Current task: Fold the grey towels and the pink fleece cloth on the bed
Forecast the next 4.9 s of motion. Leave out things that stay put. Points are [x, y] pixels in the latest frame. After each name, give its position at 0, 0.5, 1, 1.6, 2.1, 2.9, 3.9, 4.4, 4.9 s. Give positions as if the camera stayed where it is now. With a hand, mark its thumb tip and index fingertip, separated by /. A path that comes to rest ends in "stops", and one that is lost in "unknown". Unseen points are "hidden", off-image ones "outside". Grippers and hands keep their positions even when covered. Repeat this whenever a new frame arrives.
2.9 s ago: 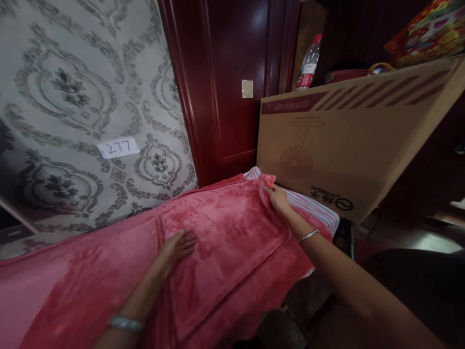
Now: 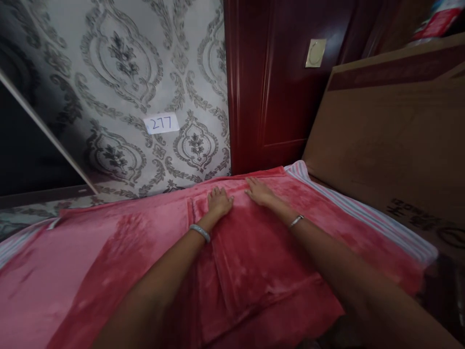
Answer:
pink fleece cloth: [207, 254] [207, 254] [207, 254] [207, 254] [207, 254] [203, 259] [204, 266] hidden hidden
left hand: [231, 197]/[223, 189] [235, 202]/[223, 194] [227, 198]/[220, 191] [256, 249]/[250, 223] [271, 323]/[266, 270] [238, 297]/[243, 301] [215, 227]/[209, 231] unknown
right hand: [245, 190]/[245, 180] [247, 195]/[249, 189] [257, 197]/[258, 190] [271, 237]/[269, 219] [272, 237]/[270, 219] [297, 271]/[282, 259] [226, 292]/[220, 259] [222, 296]/[218, 257] [221, 299]/[216, 259]

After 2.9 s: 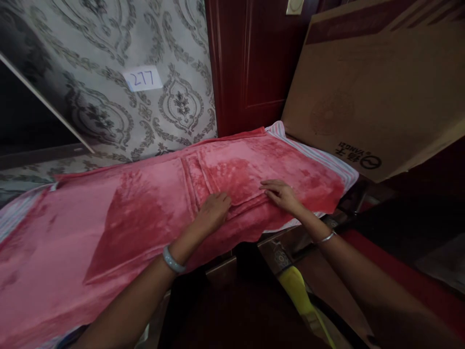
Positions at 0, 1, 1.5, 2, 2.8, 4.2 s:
left hand: [225, 208]/[228, 211] [205, 170]/[200, 174] unknown
right hand: [264, 191]/[256, 189] [216, 209]/[211, 193] [214, 211]/[209, 192] [213, 212]/[207, 193] [230, 158]/[226, 150] [242, 153]/[244, 148]

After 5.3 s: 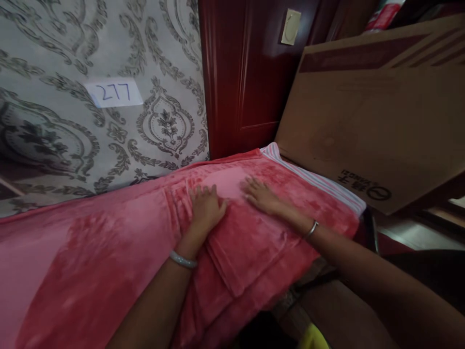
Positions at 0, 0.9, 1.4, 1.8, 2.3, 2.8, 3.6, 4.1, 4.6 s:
pink fleece cloth: [185, 247] [185, 247] [185, 247] [185, 247] [185, 247] [193, 248] [190, 257] stops
left hand: [226, 202]/[215, 188] [257, 251]/[248, 221] [203, 318]/[202, 273] [179, 345]/[178, 301] [191, 337]/[193, 292] [199, 318]/[203, 283] [150, 325]/[147, 285] [147, 325]/[139, 290] [146, 329]/[140, 293]
right hand: [244, 197]/[241, 185] [266, 215]/[265, 201] [254, 225]/[250, 207] [226, 277]/[223, 250] [230, 288]/[213, 261] [231, 282]/[211, 261] [163, 290]/[152, 257] [150, 258]/[153, 230] [154, 213]/[163, 199]

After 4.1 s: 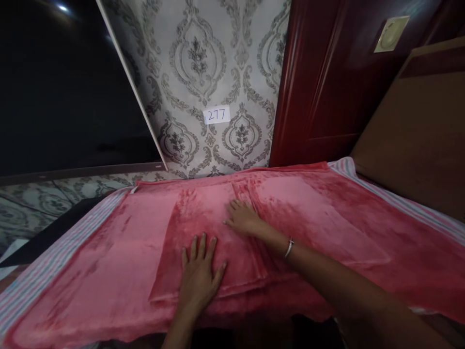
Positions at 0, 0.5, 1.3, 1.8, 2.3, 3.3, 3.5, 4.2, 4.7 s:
pink fleece cloth: [251, 228] [251, 228] [251, 228] [251, 228] [251, 228] [258, 232] [261, 232] [274, 221] [309, 232]
left hand: [218, 261]/[214, 239] [217, 264]/[215, 241] [218, 262]/[215, 240] [218, 262]/[216, 240] [221, 262]/[217, 239] [173, 258]/[165, 238] [181, 251]/[171, 229] [201, 175]/[197, 176] [326, 190]/[323, 184]
right hand: [222, 222]/[224, 206] [223, 196]/[229, 187] [249, 182]/[253, 175] [244, 190]/[247, 183] [225, 258]/[224, 230] [198, 301]/[199, 250] [192, 283]/[191, 242] [223, 249]/[219, 212] [365, 238]/[366, 223]

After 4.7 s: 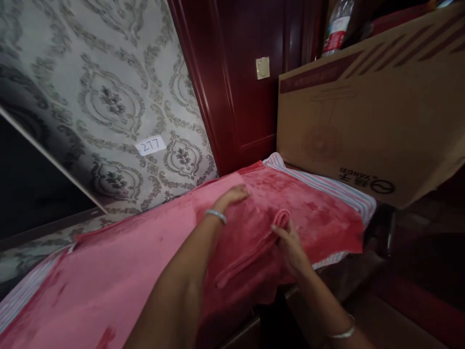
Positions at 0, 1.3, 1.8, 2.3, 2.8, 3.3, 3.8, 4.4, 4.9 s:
pink fleece cloth: [243, 233] [212, 245] [180, 279] [178, 280] [196, 264] [198, 263] [202, 265] [196, 255] [201, 251]
left hand: [249, 193]/[245, 189] [163, 260]/[160, 250] [116, 310]/[120, 299] [126, 312]/[108, 295] [138, 263]/[137, 260] [121, 307]/[130, 292] [121, 305]/[125, 303] [134, 268]/[135, 267] [156, 230]/[152, 230]
right hand: [269, 225]/[274, 211] [261, 250]/[260, 224] [235, 212]/[236, 205] [209, 214]/[214, 212] [240, 237]/[242, 228] [248, 244]/[251, 238] [246, 255]/[249, 239] [235, 219]/[235, 210] [231, 203]/[231, 194]

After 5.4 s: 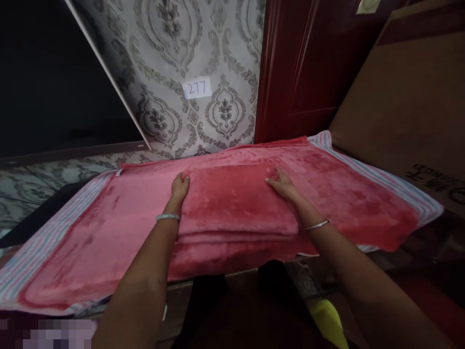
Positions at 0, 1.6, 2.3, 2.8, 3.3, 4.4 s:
pink fleece cloth: [234, 201] [230, 213] [231, 207] [227, 199] [224, 201] [224, 201]
left hand: [188, 177]/[185, 172] [209, 180]/[205, 172] [184, 185]/[182, 188] [180, 185]/[176, 184] [207, 193]/[200, 178] [223, 207]/[219, 191]
right hand: [266, 179]/[273, 167] [236, 178]/[242, 171] [272, 184]/[271, 178] [265, 172]/[266, 162] [235, 181]/[232, 169] [226, 203]/[221, 191]

